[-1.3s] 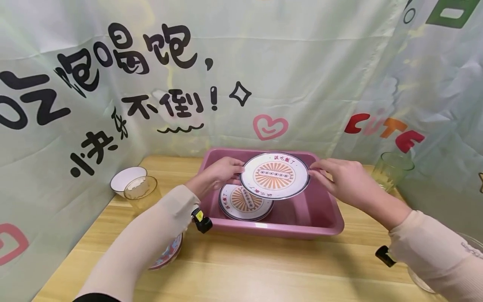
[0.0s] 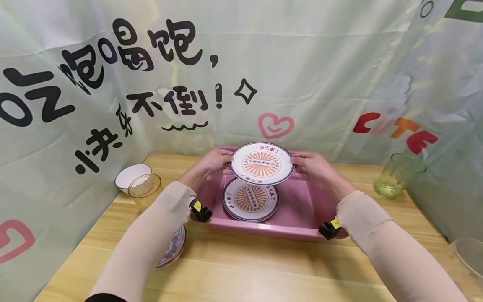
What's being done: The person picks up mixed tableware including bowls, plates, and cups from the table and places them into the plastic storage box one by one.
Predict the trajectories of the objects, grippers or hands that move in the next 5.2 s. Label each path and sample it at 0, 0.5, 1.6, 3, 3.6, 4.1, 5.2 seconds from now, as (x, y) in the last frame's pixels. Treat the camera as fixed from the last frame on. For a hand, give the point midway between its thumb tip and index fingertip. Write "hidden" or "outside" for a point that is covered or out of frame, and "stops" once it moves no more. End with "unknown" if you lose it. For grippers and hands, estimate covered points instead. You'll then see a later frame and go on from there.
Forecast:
white plate with orange sunburst pattern: (262, 164) (259, 161) (252, 174) (251, 190) (251, 193) stops
left hand: (239, 157) (239, 153) (233, 161) (232, 178) (232, 180) (227, 182) (239, 170)
right hand: (294, 158) (290, 158) (280, 172) (281, 189) (281, 192) (280, 196) (284, 174)

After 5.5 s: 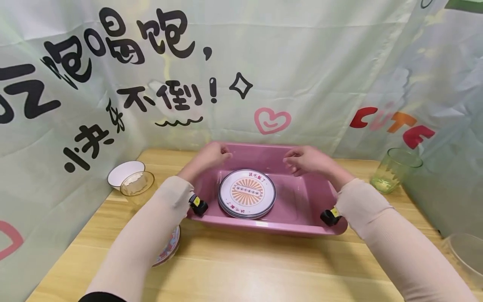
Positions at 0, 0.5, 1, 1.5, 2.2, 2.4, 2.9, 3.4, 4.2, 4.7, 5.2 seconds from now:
amber translucent cup: (141, 193) (141, 193) (141, 193) (141, 193) (141, 193) (141, 193) (147, 201) (144, 201) (147, 191) (151, 177) (165, 164)
left hand: (234, 156) (215, 151) (183, 150) (155, 157) (141, 169) (140, 172) (141, 181) (139, 185) (139, 173) (139, 159) (153, 144)
right hand: (289, 162) (315, 159) (334, 173) (334, 183) (337, 181) (337, 182) (337, 181) (336, 182) (336, 183) (336, 188) (335, 189)

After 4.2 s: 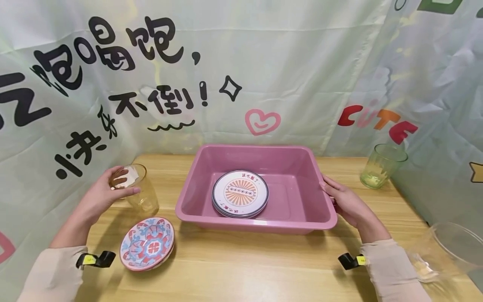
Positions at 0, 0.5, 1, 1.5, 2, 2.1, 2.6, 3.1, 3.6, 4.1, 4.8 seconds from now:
amber translucent cup: (137, 190) (138, 176) (150, 161) (175, 151) (202, 149) (207, 149) (227, 150) (243, 148) (255, 147) (266, 152) (273, 160)
left hand: (132, 177) (131, 163) (144, 147) (170, 135) (200, 132) (205, 133) (228, 134) (245, 133) (260, 133) (273, 138) (279, 146)
right hand: (326, 180) (325, 184) (325, 185) (325, 185) (325, 186) (325, 186) (325, 186) (326, 186) (327, 184) (329, 166) (299, 148)

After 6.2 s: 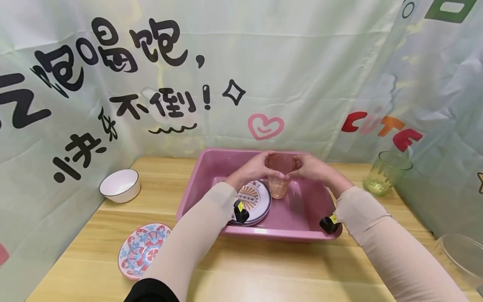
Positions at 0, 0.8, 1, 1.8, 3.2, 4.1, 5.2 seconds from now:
clear plastic cup: (455, 263) (455, 263) (455, 263) (455, 263) (455, 263) (455, 263) (430, 258)
left hand: (286, 165) (286, 164) (278, 162) (242, 156) (203, 172) stops
right hand: (291, 172) (291, 169) (295, 167) (320, 168) (392, 198) (449, 224) (451, 239)

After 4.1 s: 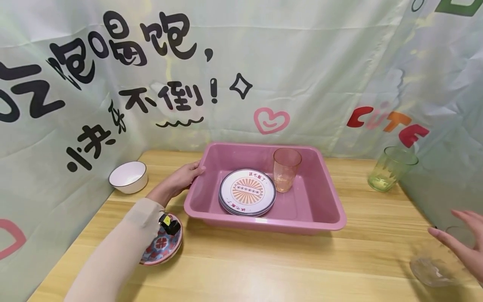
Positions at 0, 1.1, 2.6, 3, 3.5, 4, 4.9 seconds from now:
clear plastic cup: (446, 259) (434, 249) (408, 199) (399, 180) (383, 164) (365, 150) (346, 138)
left hand: (209, 164) (210, 164) (209, 163) (209, 163) (209, 163) (210, 166) (228, 142)
right hand: (453, 217) (455, 232) (421, 188) (412, 170) (394, 150) (378, 135) (353, 125)

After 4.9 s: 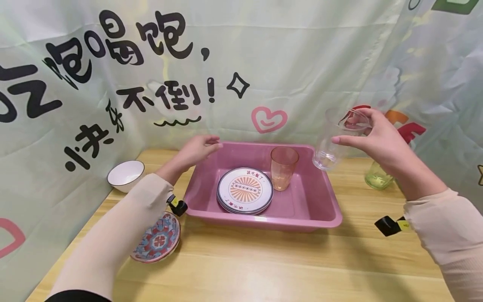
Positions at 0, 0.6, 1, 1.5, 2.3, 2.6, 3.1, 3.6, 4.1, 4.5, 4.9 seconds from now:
clear plastic cup: (339, 138) (320, 133) (308, 129) (294, 129) (289, 140) (286, 144) (285, 150) (284, 155) stops
left hand: (225, 141) (273, 123) (288, 115) (288, 109) (284, 117) (283, 122) (284, 130) (283, 132) stops
right hand: (348, 125) (333, 115) (321, 112) (307, 113) (300, 121) (299, 125) (298, 130) (297, 135) stops

